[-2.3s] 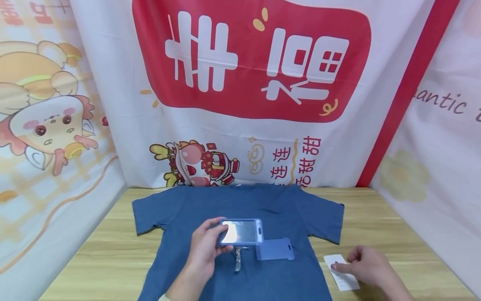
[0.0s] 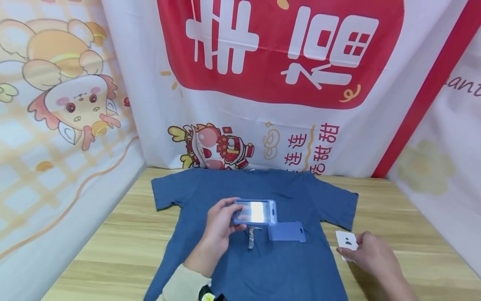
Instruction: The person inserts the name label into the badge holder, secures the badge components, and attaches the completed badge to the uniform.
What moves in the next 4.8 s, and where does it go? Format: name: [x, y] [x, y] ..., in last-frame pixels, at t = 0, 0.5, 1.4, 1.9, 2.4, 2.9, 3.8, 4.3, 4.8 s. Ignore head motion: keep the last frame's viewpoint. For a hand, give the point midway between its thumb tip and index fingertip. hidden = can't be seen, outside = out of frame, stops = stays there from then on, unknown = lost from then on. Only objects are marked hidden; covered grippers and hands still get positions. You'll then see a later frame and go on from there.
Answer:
white printed name card: [347, 245] [347, 246] [347, 247] [348, 246] [347, 243] [342, 238] [327, 219] [282, 219] [273, 231]
left hand: [237, 201] [236, 202] [240, 204] [239, 205] [238, 205] [239, 205] [235, 206] [240, 207] [246, 208]
right hand: [343, 250] [341, 253] [343, 250] [343, 248] [344, 245] [342, 235] [328, 211] [285, 210] [269, 222]

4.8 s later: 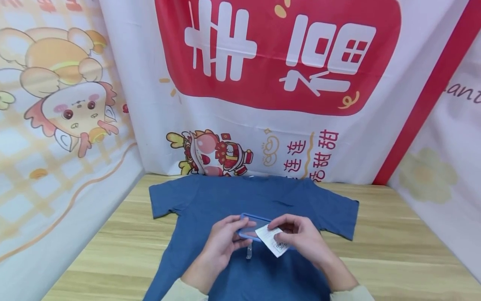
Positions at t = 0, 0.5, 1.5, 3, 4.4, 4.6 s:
blue badge holder frame with clear window: [258, 227] [259, 229] [262, 229] [270, 234] [264, 229] [264, 229]
white printed name card: [272, 239] [275, 241] [265, 228] [268, 233] [261, 228] [262, 229]
left hand: [244, 215] [247, 218] [246, 220] [257, 222] [252, 222] [254, 225]

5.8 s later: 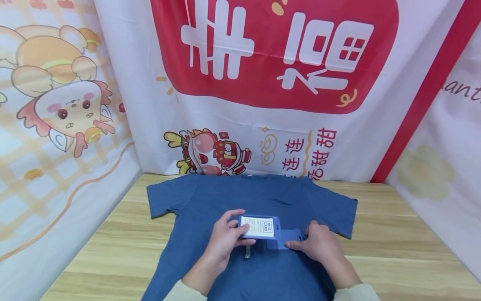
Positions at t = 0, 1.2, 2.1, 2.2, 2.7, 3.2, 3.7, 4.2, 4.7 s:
blue badge back plate: [285, 240] [284, 239] [296, 209] [301, 205] [279, 219] [274, 224] [282, 223] [288, 221] [288, 221]
right hand: [293, 243] [288, 239] [305, 202] [310, 200] [287, 208] [281, 214] [288, 214] [294, 213] [294, 213]

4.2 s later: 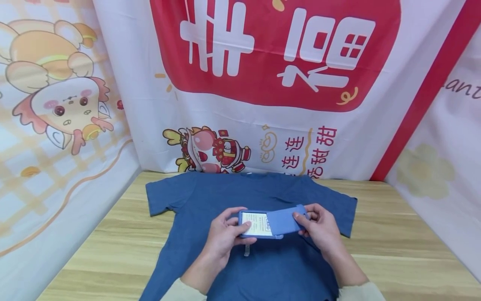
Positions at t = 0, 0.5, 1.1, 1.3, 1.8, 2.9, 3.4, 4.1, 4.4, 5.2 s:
blue badge back plate: [287, 220] [287, 220] [274, 223] [274, 224] [277, 222] [290, 219] stops
right hand: [293, 212] [293, 212] [281, 217] [282, 217] [285, 215] [297, 211] stops

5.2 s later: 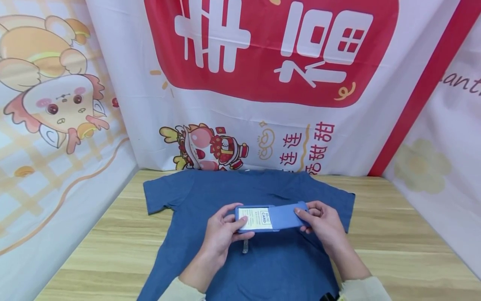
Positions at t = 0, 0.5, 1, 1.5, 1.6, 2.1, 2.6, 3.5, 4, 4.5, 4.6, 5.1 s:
white printed name card: [255, 218] [255, 218] [253, 220] [248, 220] [247, 220] [248, 219] [250, 222] [247, 223] [247, 222] [245, 224] hidden hidden
blue badge back plate: [289, 216] [288, 216] [280, 219] [274, 218] [271, 219] [272, 218] [273, 219] [268, 220] [268, 219] [266, 222] [265, 221] [261, 219]
right hand: [295, 208] [294, 208] [286, 212] [286, 211] [283, 213] [284, 212] [284, 212] [279, 215] [280, 215] [277, 217] [276, 217] [273, 215]

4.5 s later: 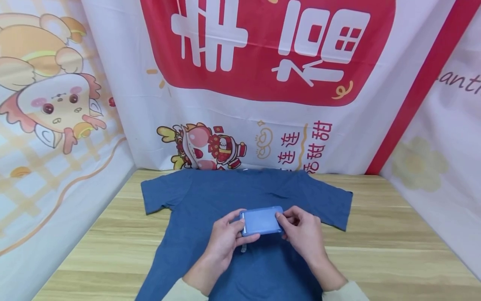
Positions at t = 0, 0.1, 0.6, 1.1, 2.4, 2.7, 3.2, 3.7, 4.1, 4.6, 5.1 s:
blue badge holder frame with clear window: [262, 222] [261, 221] [258, 218] [256, 216] [260, 224] [256, 221] [258, 225] [252, 221] [244, 219] [240, 224] [237, 223]
metal badge clip with clear strap: [243, 248] [243, 248] [243, 248] [243, 248] [243, 248] [243, 248] [243, 248] [243, 248] [243, 248] [241, 252] [256, 238]
left hand: [241, 213] [240, 212] [237, 209] [239, 208] [257, 223] [254, 221] [255, 225] [247, 220] [240, 217] [236, 217] [232, 216]
right hand: [275, 216] [274, 215] [271, 214] [268, 212] [266, 211] [265, 211] [265, 209] [261, 214] [250, 234] [243, 237] [248, 237]

